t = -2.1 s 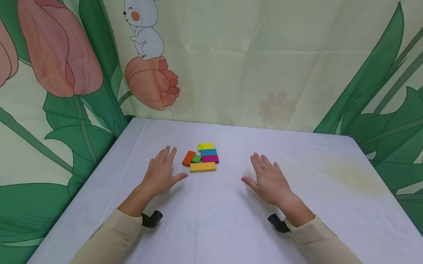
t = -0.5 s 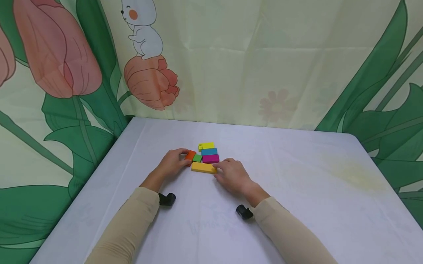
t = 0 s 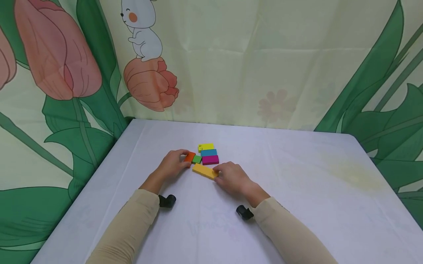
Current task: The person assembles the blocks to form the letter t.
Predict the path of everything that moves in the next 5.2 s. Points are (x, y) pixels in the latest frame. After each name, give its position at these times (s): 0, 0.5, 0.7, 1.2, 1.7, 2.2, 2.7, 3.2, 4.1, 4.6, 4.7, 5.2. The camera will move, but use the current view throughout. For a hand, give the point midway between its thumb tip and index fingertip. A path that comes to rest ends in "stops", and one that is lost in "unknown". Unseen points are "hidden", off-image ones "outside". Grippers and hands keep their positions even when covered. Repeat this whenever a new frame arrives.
long amber block: (205, 172) (205, 175) (203, 177) (200, 177) (199, 177) (199, 179) (199, 181) (198, 186) (197, 194) (195, 198) (194, 198) (190, 195)
orange block: (189, 158) (189, 158) (189, 158) (189, 158) (186, 159) (184, 161) (183, 163) (184, 168) (185, 175) stops
left hand: (192, 159) (191, 159) (191, 159) (191, 159) (185, 160) (184, 160) (182, 162) (183, 167) (184, 175) stops
right hand: (215, 176) (214, 181) (210, 184) (204, 179) (202, 178) (201, 179) (201, 182) (201, 188) (200, 196) (197, 200) (197, 199) (193, 197)

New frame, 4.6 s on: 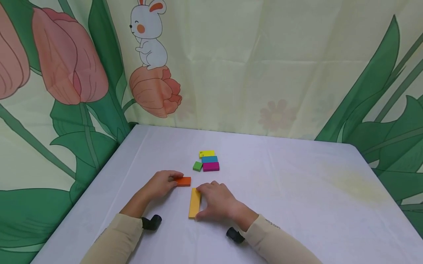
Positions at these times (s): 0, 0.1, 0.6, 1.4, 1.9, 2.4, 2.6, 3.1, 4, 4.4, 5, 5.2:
long amber block: (195, 203) (194, 203) (190, 200) (184, 197) stops
magenta block: (211, 166) (211, 166) (211, 166) (211, 166) (211, 166) (211, 166) (211, 166) (211, 166) (211, 166) (209, 169) (208, 174) (204, 175)
right hand: (197, 205) (197, 205) (193, 202) (186, 199) (185, 198) (185, 198) (185, 198) (184, 198) (202, 177) (211, 173) (213, 177) (210, 178)

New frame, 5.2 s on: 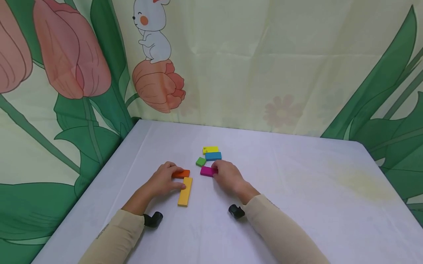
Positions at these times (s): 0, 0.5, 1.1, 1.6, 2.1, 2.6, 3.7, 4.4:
magenta block: (208, 172) (201, 173) (198, 174) stops
right hand: (214, 174) (207, 176) (203, 176) (201, 177) (201, 177) (201, 178) (201, 177) (202, 171)

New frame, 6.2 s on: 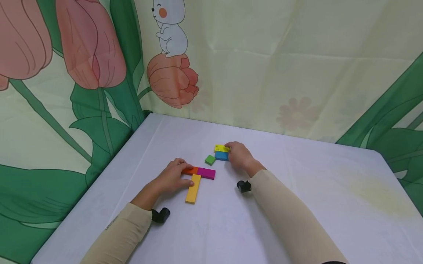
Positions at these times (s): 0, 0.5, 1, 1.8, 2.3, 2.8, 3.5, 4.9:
lemon yellow block: (221, 149) (225, 149) (231, 148) (231, 148) (230, 148) (231, 149) (234, 151) (232, 159)
right hand: (228, 151) (232, 151) (234, 150) (235, 148) (233, 147) (234, 149) (237, 152) (234, 159)

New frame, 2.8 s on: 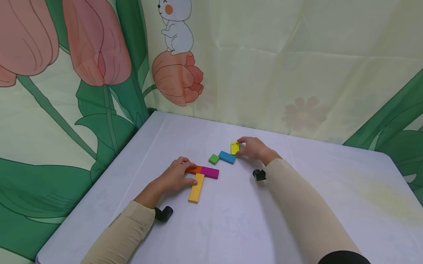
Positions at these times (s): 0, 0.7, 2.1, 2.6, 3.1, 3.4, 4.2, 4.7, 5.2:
lemon yellow block: (235, 148) (238, 150) (236, 159) (226, 159) (216, 159) (211, 159) (205, 157) stops
blue block: (227, 157) (227, 157) (223, 157) (214, 154) (207, 152) (205, 152) (199, 150) stops
small green block: (213, 159) (213, 159) (213, 159) (210, 161) (204, 162) (202, 162) (196, 160) stops
right hand: (238, 148) (241, 151) (239, 159) (228, 160) (217, 160) (213, 160) (207, 159) stops

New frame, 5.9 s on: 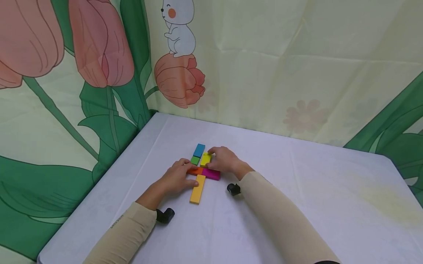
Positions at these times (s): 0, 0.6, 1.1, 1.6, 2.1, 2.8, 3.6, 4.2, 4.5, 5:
left hand: (200, 177) (200, 177) (200, 178) (200, 178) (200, 177) (201, 178) (201, 178) (196, 168) (193, 162) (197, 157)
right hand: (209, 161) (209, 162) (209, 163) (209, 163) (208, 165) (208, 165) (207, 164) (204, 171) stops

